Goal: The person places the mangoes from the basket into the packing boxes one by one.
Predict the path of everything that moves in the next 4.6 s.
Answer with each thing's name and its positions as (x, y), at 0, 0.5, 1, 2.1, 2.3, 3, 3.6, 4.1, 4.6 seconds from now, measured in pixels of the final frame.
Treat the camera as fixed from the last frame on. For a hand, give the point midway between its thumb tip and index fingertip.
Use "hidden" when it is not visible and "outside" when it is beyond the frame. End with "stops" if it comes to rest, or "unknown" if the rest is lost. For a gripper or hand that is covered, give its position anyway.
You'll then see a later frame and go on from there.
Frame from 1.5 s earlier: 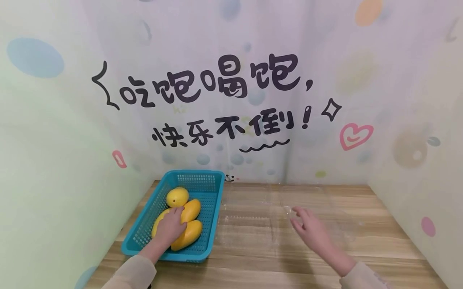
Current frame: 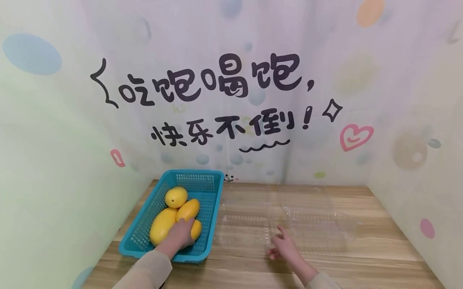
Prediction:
small orange mango: (187, 234) (187, 235) (179, 220) (246, 210) (253, 216) (263, 227) (262, 230) stops
left hand: (193, 230) (192, 230) (186, 214) (249, 203) (257, 210) (265, 226) (260, 213) (200, 182) unknown

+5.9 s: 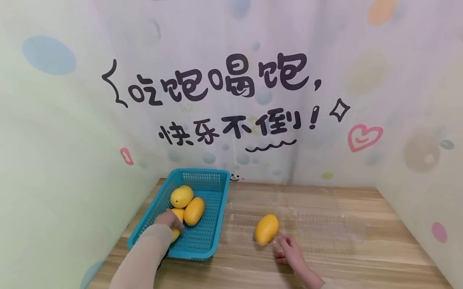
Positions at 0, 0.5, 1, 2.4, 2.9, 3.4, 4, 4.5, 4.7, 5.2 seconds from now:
small orange mango: (266, 230) (266, 230) (266, 230) (266, 230) (266, 230) (266, 230) (266, 230) (272, 238) (274, 242) (282, 256)
large yellow mango: (172, 225) (170, 212) (204, 193) (243, 223) (245, 224) (245, 227) (246, 227) (249, 234) (251, 239) (256, 252)
clear plastic clamshell box: (251, 222) (251, 222) (251, 222) (251, 222) (251, 222) (251, 222) (253, 224) (256, 229) (258, 233) (263, 244)
left hand: (174, 222) (172, 208) (205, 189) (244, 219) (245, 221) (244, 225) (246, 225) (243, 220) (241, 219) (241, 230)
right hand: (279, 237) (279, 237) (279, 237) (278, 238) (279, 238) (279, 238) (280, 236) (285, 242) (288, 245) (298, 262)

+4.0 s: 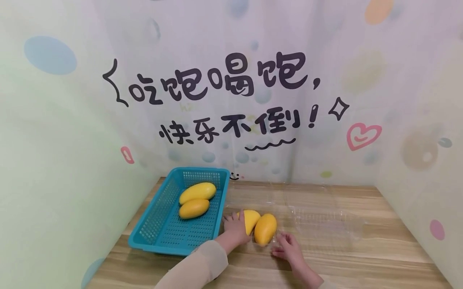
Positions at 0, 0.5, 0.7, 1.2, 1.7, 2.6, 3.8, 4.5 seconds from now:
small orange mango: (265, 229) (271, 236) (273, 240) (280, 253) (288, 274) stops
large yellow mango: (245, 225) (248, 232) (250, 236) (254, 250) (257, 270) stops
clear plastic clamshell box: (252, 222) (256, 227) (257, 230) (262, 242) (267, 257) stops
left hand: (246, 223) (243, 218) (241, 217) (240, 228) (232, 233) (234, 235) (238, 215) (234, 230)
right hand: (279, 234) (284, 240) (286, 243) (296, 260) (300, 277) (294, 238) (294, 220) (308, 239)

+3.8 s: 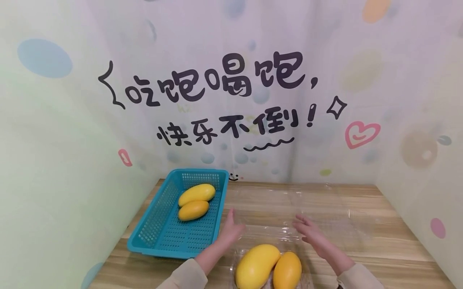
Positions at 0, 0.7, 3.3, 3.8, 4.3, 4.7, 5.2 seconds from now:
small orange mango: (287, 272) (287, 272) (287, 264) (286, 263) (286, 262) (285, 260) (277, 236)
large yellow mango: (257, 267) (257, 267) (257, 259) (257, 258) (257, 258) (258, 256) (255, 230)
clear plastic clamshell box: (268, 255) (269, 258) (270, 257) (271, 256) (270, 256) (270, 254) (264, 229)
left hand: (238, 216) (234, 232) (234, 275) (233, 276) (235, 265) (245, 266) (242, 238)
right hand: (294, 220) (308, 239) unknown

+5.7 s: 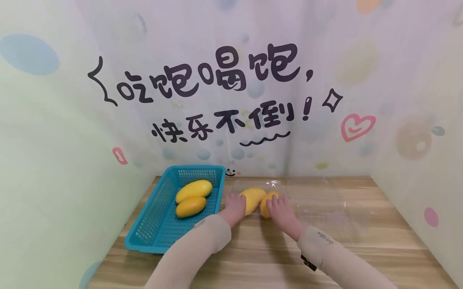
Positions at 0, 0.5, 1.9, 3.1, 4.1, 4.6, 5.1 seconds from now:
small orange mango: (269, 205) (267, 192) stops
large yellow mango: (250, 201) (248, 190) stops
clear plastic clamshell box: (258, 198) (256, 188) stops
clear plastic clamshell box: (326, 213) (326, 213) (330, 222) (326, 225) (319, 226) (328, 228) (325, 228)
left hand: (241, 204) (239, 194) (246, 221) (235, 226) (233, 231) (232, 231) (231, 227)
right hand: (272, 205) (269, 192) (321, 228) (364, 231) (343, 222) (349, 222) (348, 220)

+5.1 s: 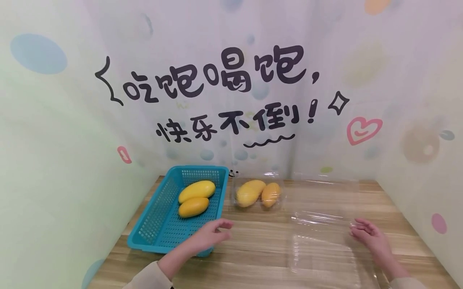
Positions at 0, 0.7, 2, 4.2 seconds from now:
clear plastic clamshell box: (329, 232) (289, 230) (265, 228) (261, 228)
left hand: (233, 229) (236, 253) (230, 264) unknown
right hand: (352, 225) (313, 218) (294, 228) (290, 233)

